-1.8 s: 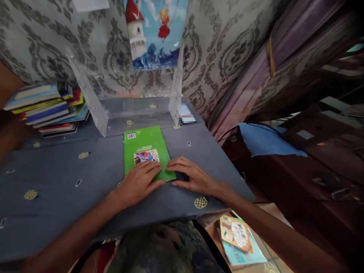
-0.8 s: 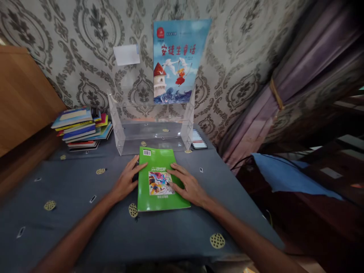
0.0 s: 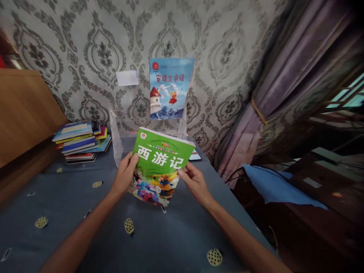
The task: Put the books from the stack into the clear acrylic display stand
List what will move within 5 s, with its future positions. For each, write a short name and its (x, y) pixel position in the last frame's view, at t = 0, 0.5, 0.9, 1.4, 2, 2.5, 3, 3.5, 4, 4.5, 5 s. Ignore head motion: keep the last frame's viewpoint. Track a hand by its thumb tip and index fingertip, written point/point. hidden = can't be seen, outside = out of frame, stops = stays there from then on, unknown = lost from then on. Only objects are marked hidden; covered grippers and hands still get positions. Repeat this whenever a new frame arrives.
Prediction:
green Journey to the West book: (158, 167) (154, 195) (157, 197) (156, 197) (156, 199) (140, 206) stops
left hand: (139, 154)/(144, 156) (137, 181)/(131, 188) (141, 174)/(144, 170) (141, 175)/(145, 169) (142, 175)/(145, 169) (148, 177)/(150, 176) (166, 192)/(163, 190) (165, 191)/(163, 191) (166, 193)/(163, 191) (166, 190)/(162, 191) (157, 191)/(156, 185)
right hand: (178, 171)/(171, 160) (168, 178)/(169, 183) (162, 180)/(157, 176) (170, 171)/(167, 164) (171, 172)/(168, 163) (170, 172)/(165, 169) (175, 172)/(169, 170) (177, 171)/(170, 169) (176, 173)/(169, 170) (178, 172)/(170, 169) (172, 184)/(165, 183)

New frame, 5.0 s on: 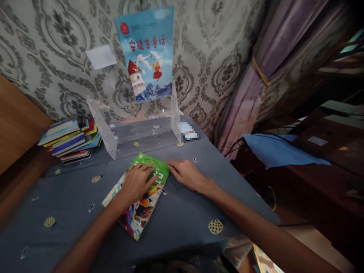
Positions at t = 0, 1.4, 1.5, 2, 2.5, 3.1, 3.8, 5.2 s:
green Journey to the West book: (138, 193) (148, 178) (147, 177) (148, 177) (149, 177) (147, 178) (146, 178) (150, 179)
left hand: (155, 176)/(154, 171) (142, 165)/(141, 161) (142, 166)/(141, 161) (147, 170)/(146, 166) (167, 201)/(166, 192) (169, 201)/(167, 192) (170, 202)/(167, 192) (146, 159)/(150, 153)
right hand: (169, 167)/(163, 167) (164, 160)/(157, 155) (167, 165)/(158, 161) (180, 197)/(168, 193) (181, 196)/(170, 192) (178, 206)/(170, 203) (178, 203)/(170, 204) (160, 157)/(154, 152)

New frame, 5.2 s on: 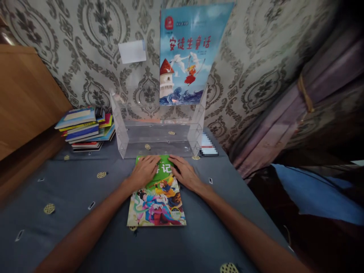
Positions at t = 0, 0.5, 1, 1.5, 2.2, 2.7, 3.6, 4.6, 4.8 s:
green Journey to the West book: (156, 188) (155, 186) (154, 185) (155, 188) (155, 191) (156, 192) (154, 188) (159, 179) (158, 166)
left hand: (156, 165)/(161, 159) (139, 166)/(143, 160) (138, 165)/(142, 160) (144, 201)/(141, 182) (176, 221)/(176, 203) (177, 221)/(175, 204) (139, 170)/(138, 162) (132, 149)/(140, 154) (122, 143)/(134, 148)
right hand: (171, 166)/(165, 159) (169, 168)/(165, 159) (169, 209)/(168, 181) (170, 222)/(169, 186) (179, 195)/(171, 194) (174, 192)/(167, 185) (164, 177)/(166, 163) (178, 166)/(172, 155) (180, 169)/(174, 154)

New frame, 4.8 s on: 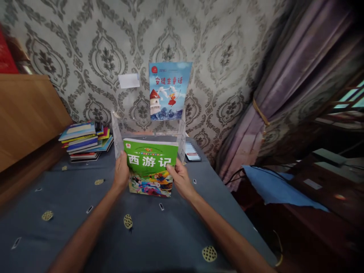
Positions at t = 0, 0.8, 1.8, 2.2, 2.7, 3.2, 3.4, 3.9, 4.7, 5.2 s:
green Journey to the West book: (151, 167) (142, 200) (140, 198) (141, 196) (141, 199) (141, 199) (144, 188) (144, 191) (140, 192) (141, 194)
left hand: (122, 149)/(131, 155) (141, 156)/(144, 167) (151, 208)/(152, 195) (148, 200)/(151, 196) (153, 209)/(153, 201) (134, 169)/(136, 172) (133, 158)/(138, 165) (143, 157)/(147, 169) (165, 204)/(163, 191) (144, 169)/(138, 173)
right hand: (166, 166)/(163, 157) (156, 191)/(152, 187) (163, 188)/(153, 191) (162, 193)/(155, 191) (161, 192)/(153, 190) (158, 192)/(155, 189) (163, 174)/(158, 174) (164, 172)/(163, 170) (165, 185)/(164, 177) (166, 187)/(165, 173)

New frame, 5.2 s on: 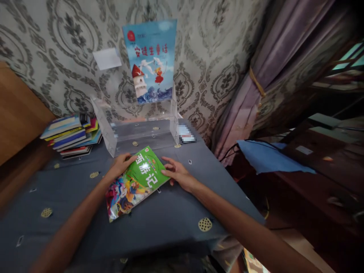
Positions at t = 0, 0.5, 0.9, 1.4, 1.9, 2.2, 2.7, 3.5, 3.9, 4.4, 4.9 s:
green Journey to the West book: (136, 182) (144, 159) (144, 188) (145, 178) (146, 179) (146, 180) (147, 180) (146, 180) (146, 177) stops
left hand: (137, 157)/(132, 162) (122, 160)/(125, 154) (123, 197)/(133, 190) (136, 176)/(139, 171) (136, 162)/(138, 157) (135, 162)/(137, 156) (136, 162)/(137, 157) (135, 162)/(137, 157) (135, 162)/(136, 157) (155, 185)/(153, 180) (164, 200)/(162, 187)
right hand: (160, 172)/(159, 158) (182, 174)/(166, 167) (172, 210)/(159, 206) (168, 204)/(156, 201) (139, 169)/(136, 163) (147, 161)/(147, 152) (154, 158)/(151, 152) (154, 158)/(151, 152) (158, 172)/(154, 162) (170, 185)/(161, 177) (172, 184)/(163, 183)

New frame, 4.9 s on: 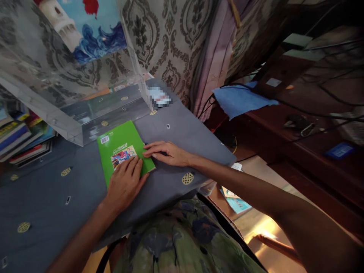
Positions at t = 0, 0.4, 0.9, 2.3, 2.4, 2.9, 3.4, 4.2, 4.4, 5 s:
left hand: (147, 172)/(143, 161) (145, 170)/(144, 162) (144, 171)/(145, 162) (112, 164)/(109, 152) stops
right hand: (152, 155)/(142, 157) (152, 158)/(144, 158) (151, 159)/(145, 161) (150, 170)/(140, 160) (149, 169)/(138, 159) (130, 138)/(127, 130) stops

